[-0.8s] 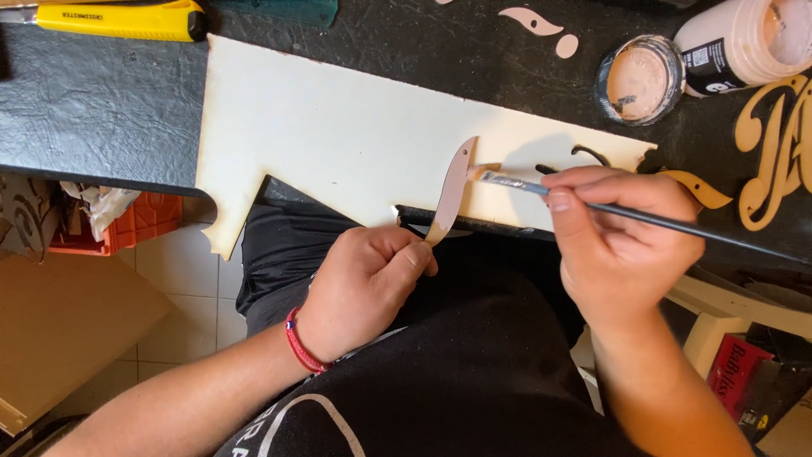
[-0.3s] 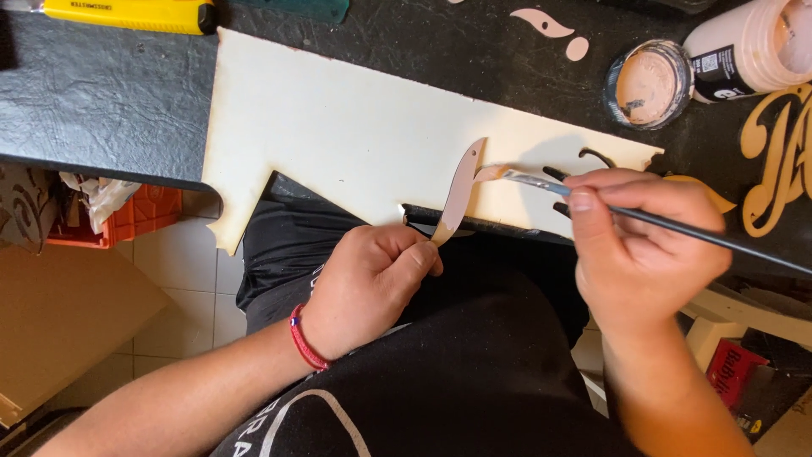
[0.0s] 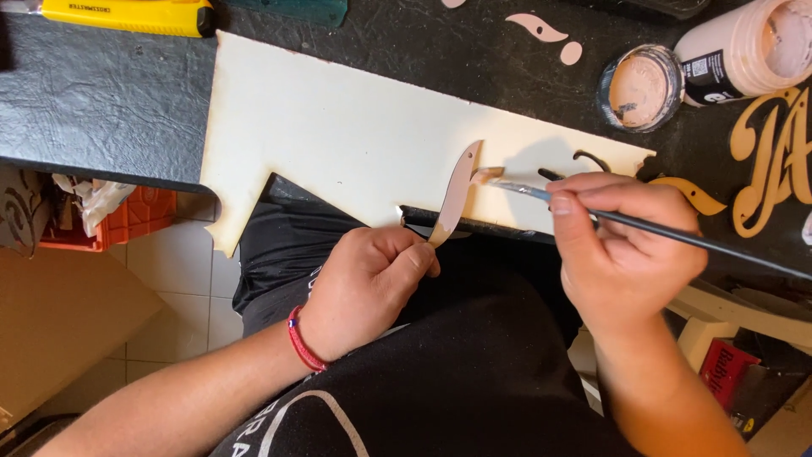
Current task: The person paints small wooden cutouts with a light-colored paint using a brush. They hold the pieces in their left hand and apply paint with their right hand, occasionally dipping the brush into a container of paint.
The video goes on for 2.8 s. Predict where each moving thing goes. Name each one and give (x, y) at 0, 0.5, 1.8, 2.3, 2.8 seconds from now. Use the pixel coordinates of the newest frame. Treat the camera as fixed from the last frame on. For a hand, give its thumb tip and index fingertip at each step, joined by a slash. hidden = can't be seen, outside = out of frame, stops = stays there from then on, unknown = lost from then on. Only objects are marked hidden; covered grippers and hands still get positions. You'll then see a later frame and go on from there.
black-handled paintbrush: (647, 226) (665, 219) (682, 215) (675, 242) (771, 253)
right hand: (561, 188)/(587, 201) (584, 180)/(605, 196) (597, 176)/(622, 190) (590, 200)/(613, 208) (738, 223)/(754, 235)

